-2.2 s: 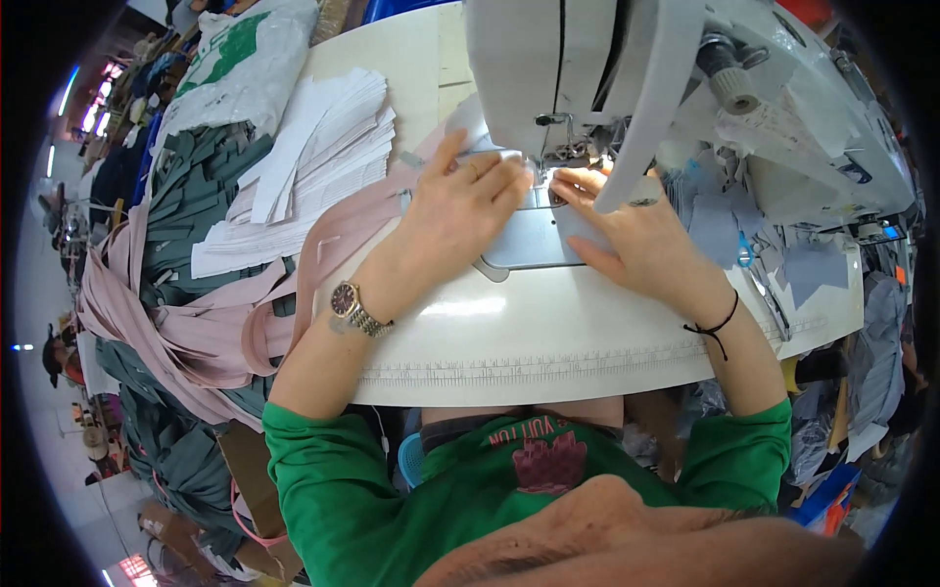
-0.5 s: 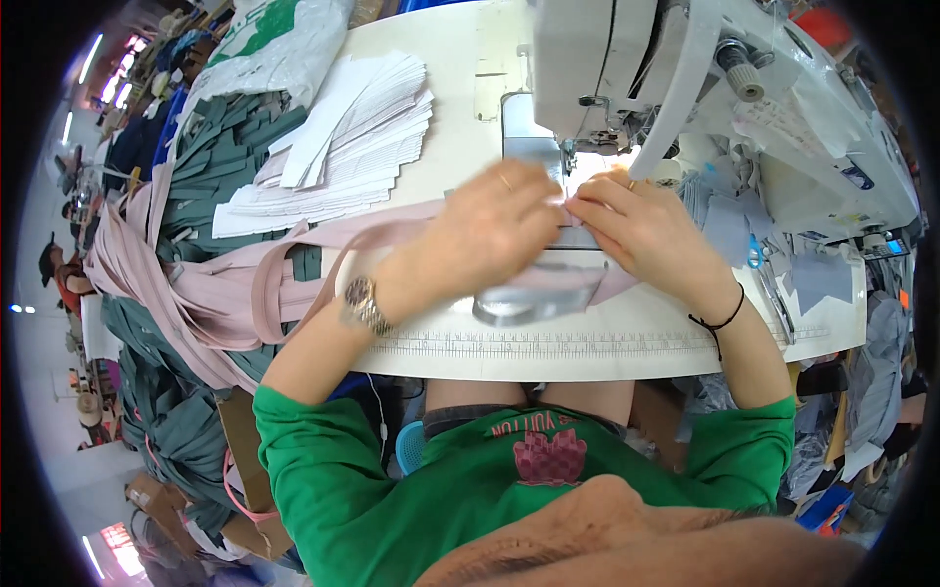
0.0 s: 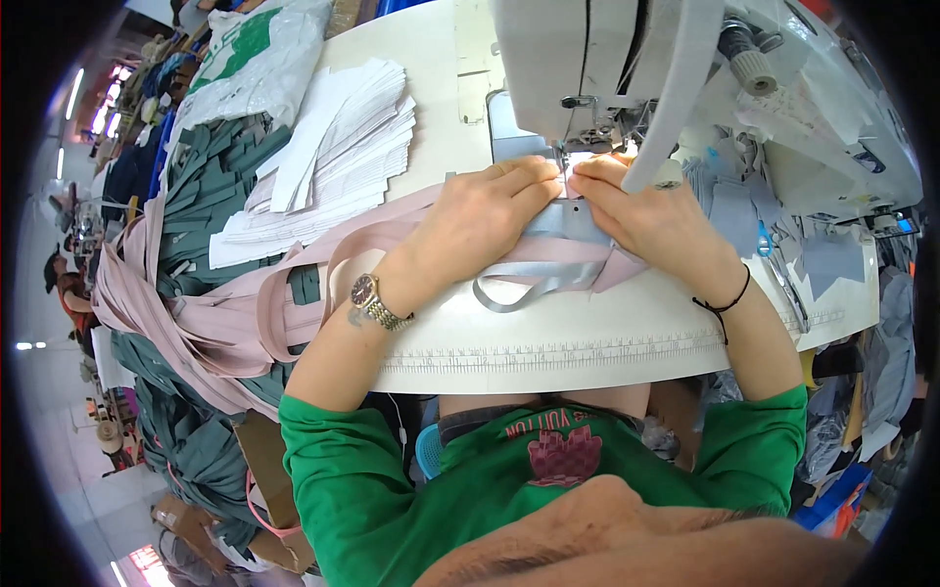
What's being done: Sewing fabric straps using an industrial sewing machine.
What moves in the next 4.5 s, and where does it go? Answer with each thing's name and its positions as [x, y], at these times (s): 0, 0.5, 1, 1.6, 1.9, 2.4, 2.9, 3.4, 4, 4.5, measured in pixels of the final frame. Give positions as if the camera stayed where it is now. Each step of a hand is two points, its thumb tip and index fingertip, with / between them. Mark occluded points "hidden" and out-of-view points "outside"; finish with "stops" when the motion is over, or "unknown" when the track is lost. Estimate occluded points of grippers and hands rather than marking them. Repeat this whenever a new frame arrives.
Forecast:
pink zipper loop with gray fabric strip: [382, 226] [383, 225] [373, 225] [380, 213] [382, 209] [384, 203] [367, 215] [409, 273] [535, 351] [545, 395]
left hand: [531, 208]/[550, 187] [520, 183]/[551, 167] [539, 202]/[549, 168] [532, 226]/[556, 204] [531, 212]/[550, 187] [536, 202]/[547, 169] [534, 193]/[529, 149] [429, 167]/[431, 155] [342, 101]/[344, 96] [454, 133]/[459, 123]
right hand: [595, 194]/[595, 189] [604, 186]/[587, 166] [593, 223]/[599, 214] [594, 217]/[583, 199] [595, 200]/[585, 180] [592, 188]/[586, 172] [594, 177]/[580, 151] [491, 254]/[472, 243] [611, 351]/[596, 338] [585, 455]/[575, 437]

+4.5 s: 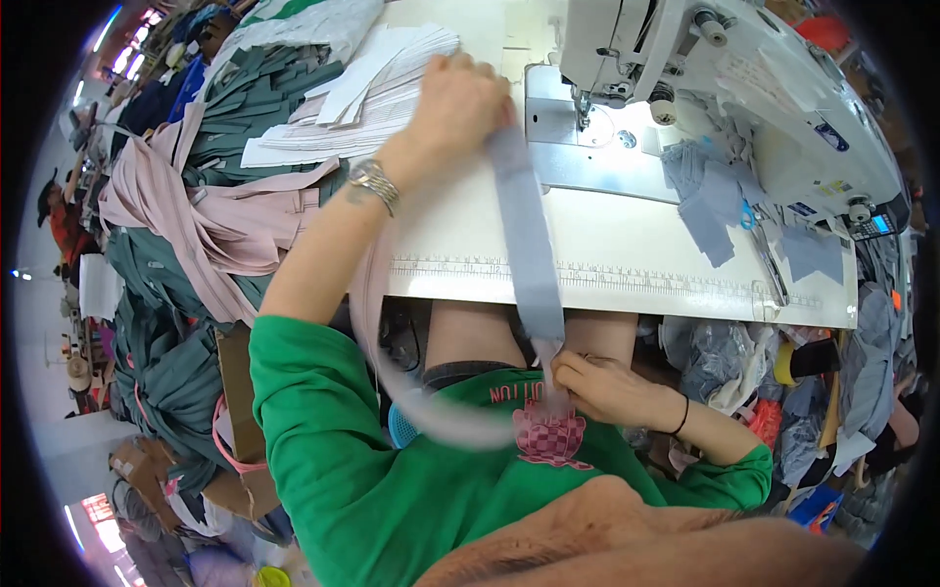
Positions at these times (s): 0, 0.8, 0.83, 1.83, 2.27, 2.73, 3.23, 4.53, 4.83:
pink zipper loop with gray fabric strip: [540, 335] [557, 266] [557, 265] [561, 248] [561, 248] [560, 255] [556, 258] [557, 234] [557, 236]
left hand: [486, 95]/[492, 88] [532, 124]/[538, 116] [531, 128]/[538, 118] [557, 171]/[561, 128] [563, 164]/[561, 121] [553, 179]/[565, 149] [551, 176]/[573, 155] [555, 165]/[561, 148] [548, 171]/[562, 152]
right hand: [571, 411]/[563, 390] [598, 317]/[567, 275] [599, 315]/[567, 273] [581, 218]/[572, 197] [585, 209]/[573, 185] [584, 229]/[567, 197] [579, 229]/[566, 203] [603, 189]/[601, 172] [588, 207]/[574, 188]

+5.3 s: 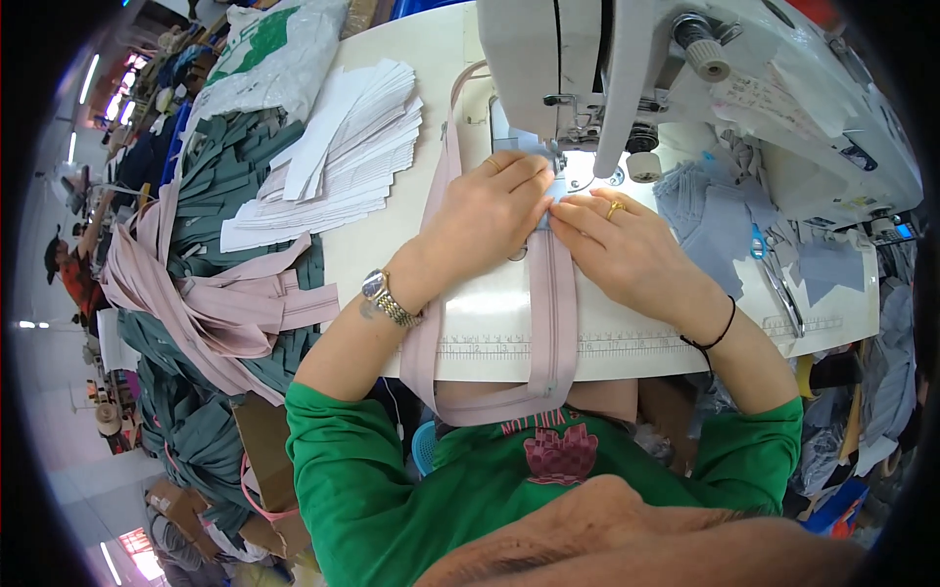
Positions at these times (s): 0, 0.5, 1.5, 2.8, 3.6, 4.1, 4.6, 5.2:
pink zipper loop with gray fabric strip: [552, 279] [546, 272] [415, 273] [555, 285] [550, 284] [550, 284] [547, 270] [516, 255]
left hand: [541, 201]/[549, 175] [533, 188]/[540, 161] [529, 351]/[559, 322] [514, 231]/[542, 174] [536, 216]/[544, 182] [531, 219]/[542, 183] [530, 202]/[544, 164] [464, 173]/[450, 163]
right hand: [581, 249]/[564, 222] [574, 239]/[563, 206] [503, 277]/[400, 217] [589, 232]/[572, 208] [591, 251]/[581, 236] [597, 243]/[578, 226] [594, 252]/[565, 231] [563, 225]/[551, 203]

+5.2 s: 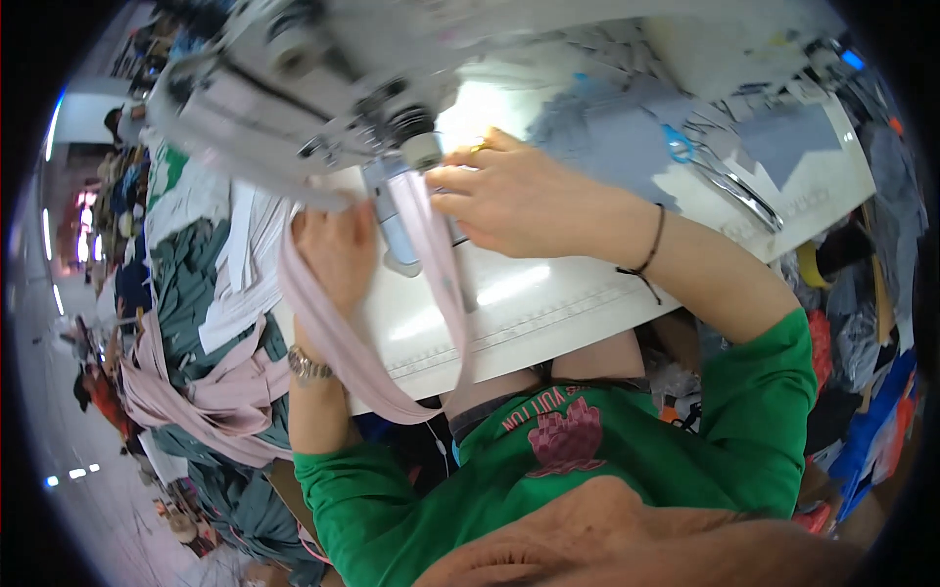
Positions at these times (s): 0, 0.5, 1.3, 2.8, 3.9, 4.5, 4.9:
pink zipper loop with gray fabric strip: [438, 264] [423, 256] [412, 161] hidden hidden hidden hidden
small gray fabric piece: hidden hidden hidden [628, 192] [614, 192] [604, 195] [541, 355]
left hand: [364, 208]/[349, 205] [412, 245]/[406, 190] [391, 191]/[399, 166] [493, 272]/[496, 228] [564, 226]/[572, 203] [594, 257]/[581, 194] [519, 377]/[515, 349]
right hand: [469, 217]/[447, 201] [464, 217]/[431, 196] [479, 230]/[455, 220] [706, 191]/[706, 182] [639, 220]/[639, 201] [643, 212]/[642, 198] [638, 220]/[634, 204]

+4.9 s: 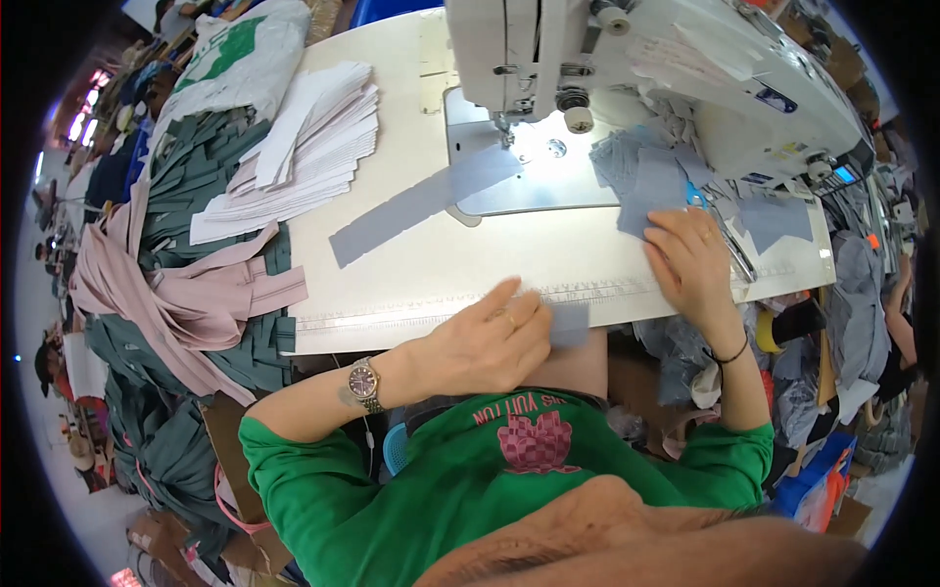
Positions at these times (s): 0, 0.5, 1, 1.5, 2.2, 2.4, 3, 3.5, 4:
long gray fabric strip: [423, 198] [388, 195] [394, 192] [396, 184] [372, 200] stops
small gray fabric piece: [566, 324] [510, 165] [506, 166] [512, 162] [487, 167] [487, 167] [487, 167] [487, 167] hidden
pink zipper tape: hidden hidden hidden hidden [166, 339] [166, 339] [169, 320] [182, 236] [290, 212]
left hand: [523, 352]/[530, 324] [477, 178]/[490, 165] [481, 194]/[505, 172] [482, 187]/[506, 165] [485, 265]/[495, 242] [302, 289]/[294, 270] [198, 355]/[192, 371] [408, 267]/[393, 273] [485, 169]/[481, 163]
right hand: [651, 246]/[654, 232] [506, 236]/[515, 192] [540, 212]/[529, 192] [546, 200]/[534, 185] [553, 185]/[535, 165] [555, 181]/[537, 162] [550, 181]/[533, 162] [541, 191]/[526, 172] [541, 206]/[530, 189]

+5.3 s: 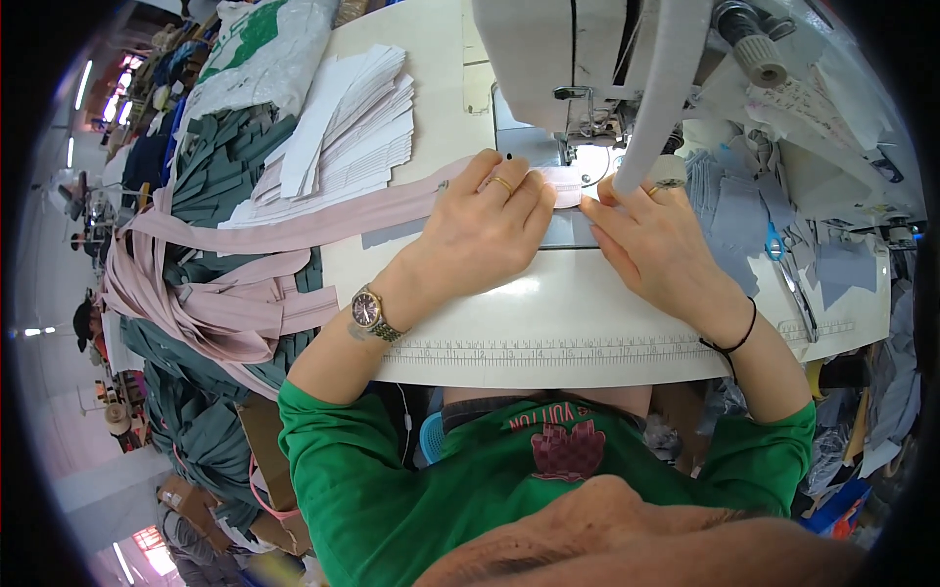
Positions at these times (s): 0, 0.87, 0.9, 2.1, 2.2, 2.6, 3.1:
pink zipper tape: [335, 223] [340, 224] [337, 226] [304, 235] stops
left hand: [525, 215]/[540, 185] [385, 81]/[383, 82] [356, 71]/[353, 78] [531, 211]/[563, 180] [533, 210]/[567, 180] [535, 219]/[558, 187] [533, 217]/[562, 187]

